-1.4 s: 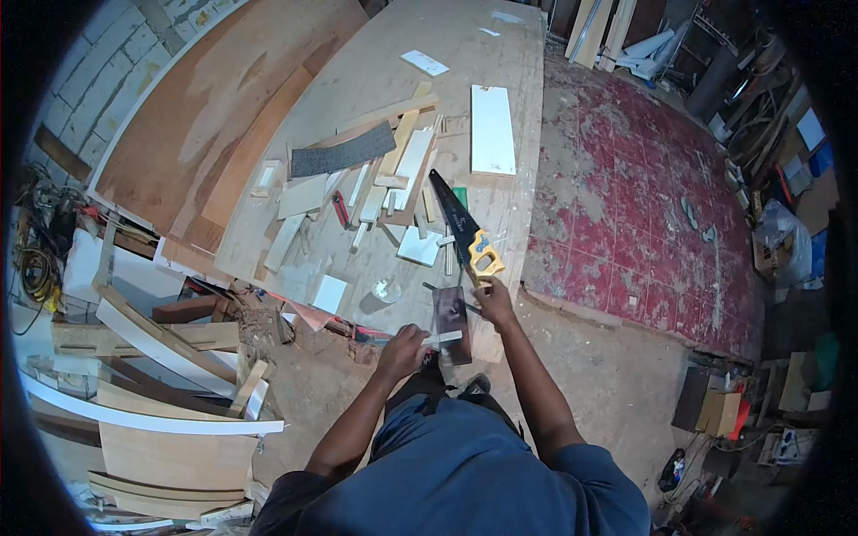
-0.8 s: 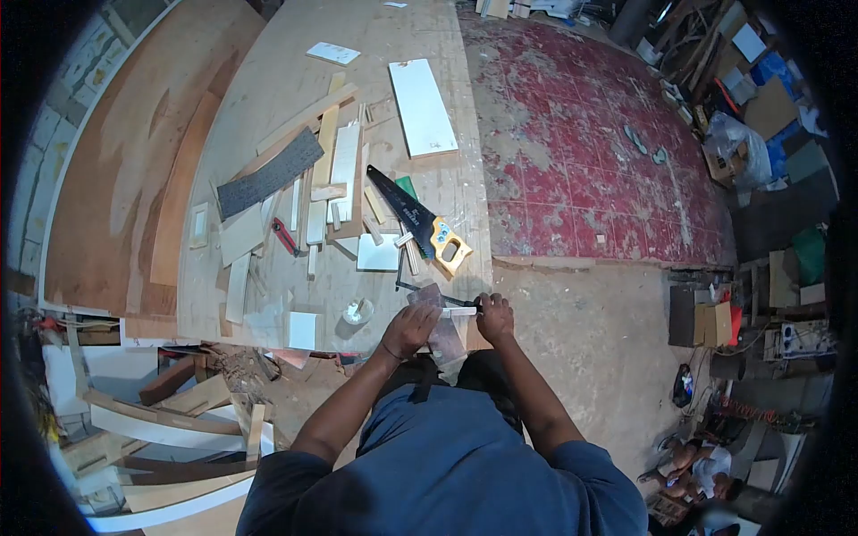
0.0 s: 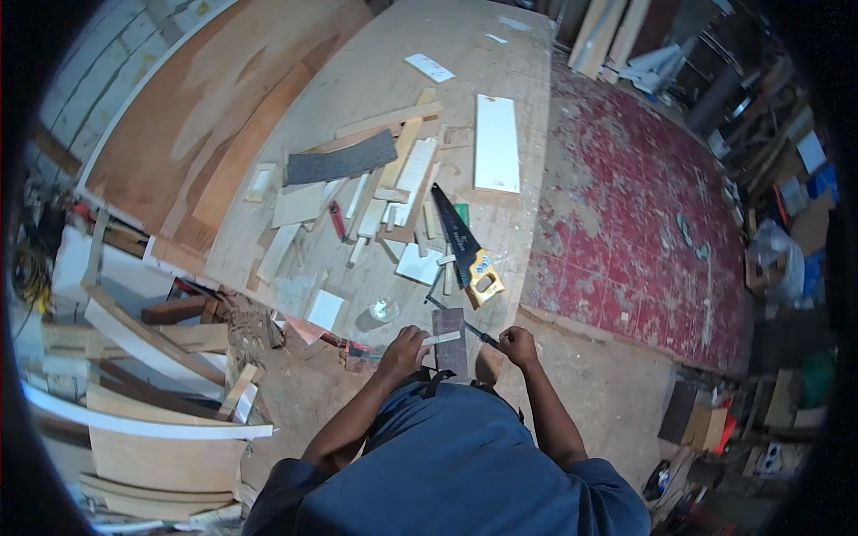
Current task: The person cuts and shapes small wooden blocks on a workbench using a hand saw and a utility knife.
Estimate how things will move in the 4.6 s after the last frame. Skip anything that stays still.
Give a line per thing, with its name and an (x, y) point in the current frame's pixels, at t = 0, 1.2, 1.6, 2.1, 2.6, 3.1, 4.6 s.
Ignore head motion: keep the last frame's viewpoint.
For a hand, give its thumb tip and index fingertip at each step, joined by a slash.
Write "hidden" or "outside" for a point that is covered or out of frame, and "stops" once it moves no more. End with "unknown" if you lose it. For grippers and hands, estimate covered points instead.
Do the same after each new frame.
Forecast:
small pale wooden strip: (440, 339) hidden (308, 300) (469, 322) (469, 365) (463, 362) (471, 337)
red utility knife: (338, 221) (332, 218) (393, 203) (506, 327) (515, 343) (517, 341) (510, 299)
left hand: (427, 349)/(428, 336) (291, 386)/(285, 383) (305, 313)/(296, 304) (456, 335)/(457, 321) (461, 377)/(457, 366) (456, 376)/(453, 365) (440, 346)/(442, 337)
right hand: (502, 336)/(504, 336) (331, 225)/(343, 221) (412, 191)/(406, 195) (505, 335)/(504, 334) (519, 357)/(531, 351) (525, 349)/(532, 345) (543, 315)/(538, 301)

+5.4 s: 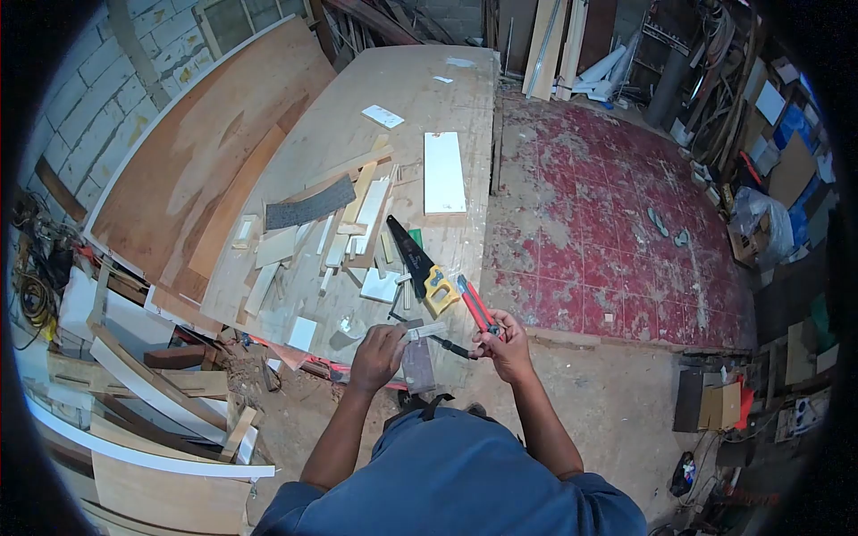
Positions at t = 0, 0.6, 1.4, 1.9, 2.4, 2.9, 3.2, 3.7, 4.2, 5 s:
small pale wooden strip: (424, 331) (451, 351) (452, 351) (419, 343) (398, 330) (391, 331) (400, 320) (421, 335) (438, 322) (415, 295)
red utility knife: (476, 306) (496, 329) (520, 323) (482, 310) (436, 301) (429, 303) (438, 302) (455, 321) (478, 319) (456, 280)
left hand: (403, 344)/(403, 328) (429, 365)/(429, 350) (432, 364)/(433, 349) (414, 352)/(416, 336) (381, 344)/(378, 331) (376, 340)/(373, 328) (382, 329)/(381, 317) (405, 341)/(407, 327) (401, 317)/(398, 306) (415, 301)/(416, 315)
right hand: (480, 336)/(488, 318) (505, 352)/(502, 327) (510, 346)/(512, 334) (481, 328)/(475, 330) (435, 326)/(443, 304) (427, 322)/(437, 309) (433, 324)/(440, 313) (440, 341)/(444, 336) (460, 330)/(461, 337) (447, 297)/(461, 269)

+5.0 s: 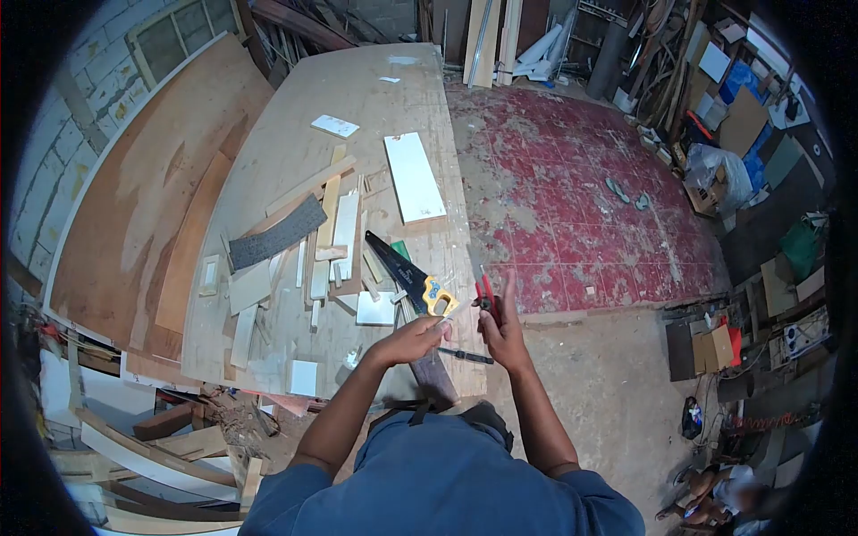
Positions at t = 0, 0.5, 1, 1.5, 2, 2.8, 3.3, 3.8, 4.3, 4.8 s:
small pale wooden strip: (444, 319) (423, 287) (433, 287) (426, 289) (422, 290) (426, 289) (426, 291) (424, 291) (427, 296) (427, 302)
red utility knife: (487, 295) (461, 309) (452, 316) (441, 313) (436, 313) (441, 312) (443, 312) (448, 316) (452, 319) (451, 326)
left hand: (447, 327)/(448, 340) (414, 301)/(427, 319) (417, 309)/(439, 306) (410, 311)/(424, 323) (408, 312)/(419, 326) (413, 313)/(424, 327) (410, 308)/(429, 306) (416, 311)/(429, 321) (421, 322)/(424, 314) (420, 329)/(423, 323)
right hand: (481, 315)/(489, 283) (456, 321)/(473, 311) (446, 328)/(470, 312) (425, 327)/(461, 309) (420, 327)/(456, 310) (427, 326)/(461, 309) (426, 325)/(463, 318) (428, 329)/(465, 320) (432, 331)/(471, 328) (431, 339)/(469, 333)

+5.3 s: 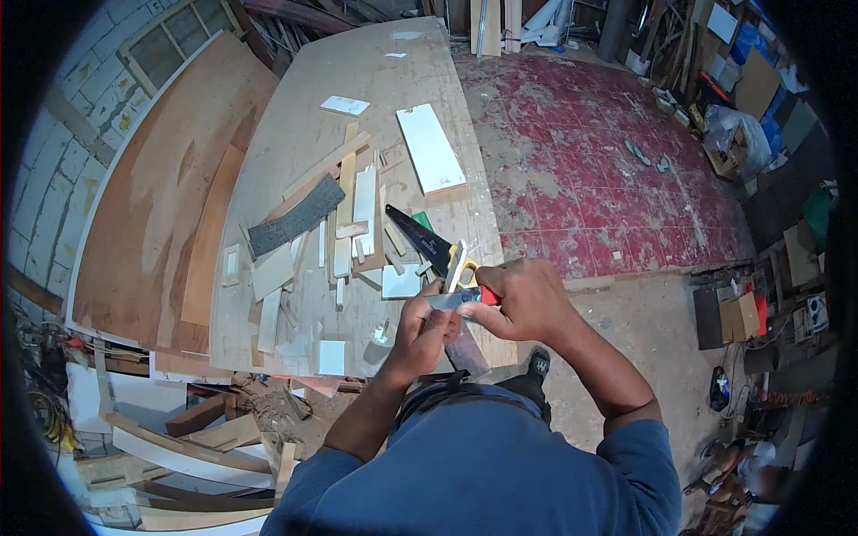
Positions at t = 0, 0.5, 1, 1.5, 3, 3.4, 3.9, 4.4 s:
red utility knife: (479, 296) (486, 294) (489, 302) (486, 290) (496, 288) (485, 290) stops
left hand: (447, 300)/(459, 306) (457, 302)/(459, 300) (456, 309)/(464, 312) (458, 300)/(455, 298) (446, 287)/(454, 300) (448, 292)/(456, 303) (441, 294)/(448, 292) (448, 293)/(454, 300)
right hand: (459, 312)/(496, 297) (466, 312)/(504, 298) (467, 322)/(505, 303) (465, 309)/(502, 295) (474, 301)/(513, 298) (462, 305)/(505, 300) (456, 303)/(497, 299) (462, 299)/(498, 295)

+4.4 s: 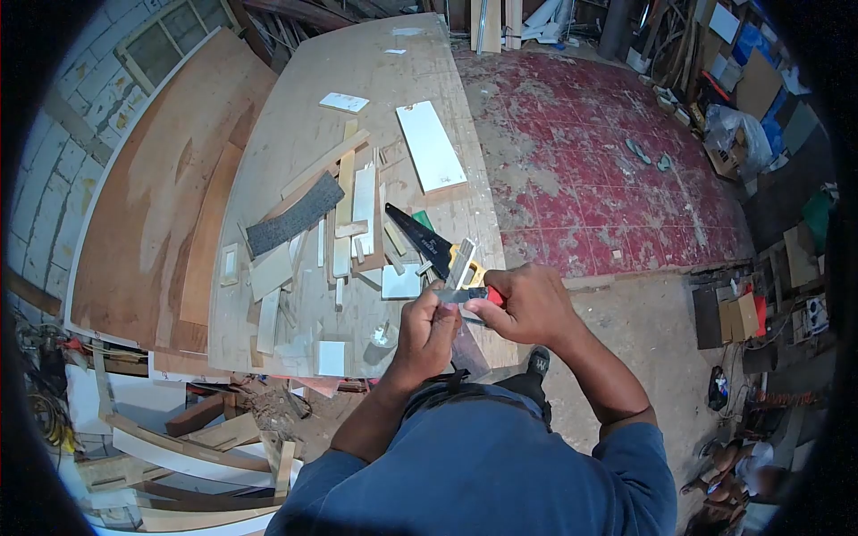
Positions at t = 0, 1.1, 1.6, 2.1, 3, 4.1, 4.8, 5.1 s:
small pale wooden strip: (459, 268) (471, 266) (475, 265) (475, 271) (383, 245) (420, 260) (424, 257) (447, 267)
red utility knife: (485, 295) (502, 289) (505, 289) (510, 293) (599, 292) (499, 288) (490, 288) (485, 295)
left hand: (451, 300)/(458, 307) (463, 292)/(474, 290) (467, 290)/(474, 303) (466, 295)/(472, 312) (372, 271)/(394, 292) (423, 288)/(433, 300) (424, 283)/(437, 290) (438, 301)/(460, 291)
right hand: (466, 307)/(502, 302) (484, 300)/(517, 297) (487, 301)/(518, 297) (499, 307)/(529, 301) (597, 289)/(607, 310) (476, 304)/(511, 297) (465, 307)/(503, 295) (459, 317)/(502, 298)

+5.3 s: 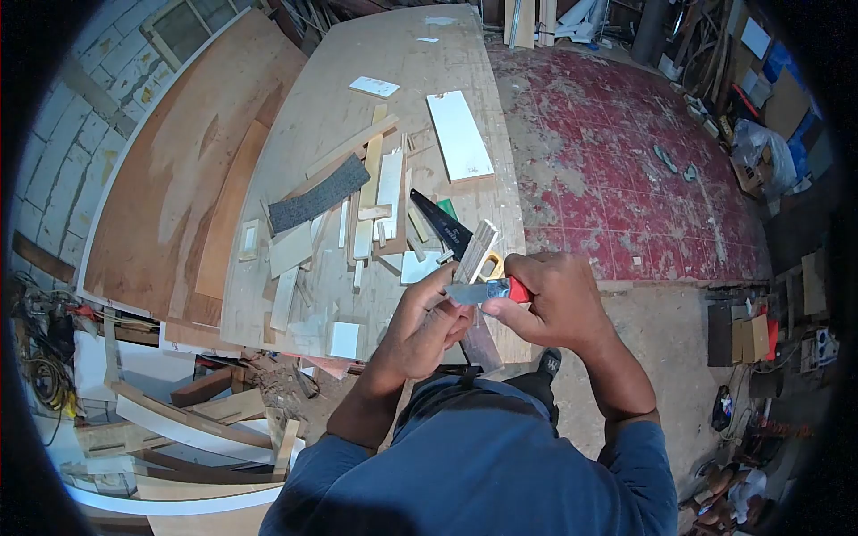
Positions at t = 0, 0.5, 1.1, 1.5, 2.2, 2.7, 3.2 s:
small pale wooden strip: (473, 257) (474, 257) (474, 257) (473, 259) (471, 252) (487, 256) (380, 231)
left hand: (462, 292)/(486, 280) (461, 288)/(485, 287) (461, 290)/(480, 296) (460, 291)/(482, 285) (462, 287)/(473, 286) (479, 281)/(480, 298) (371, 243)/(389, 273)
right hand: (480, 310)/(524, 291) (476, 310)/(522, 290) (476, 309)/(522, 293) (475, 311)/(519, 296) (475, 297)/(519, 297) (495, 288)/(527, 289) (602, 310)/(609, 324)

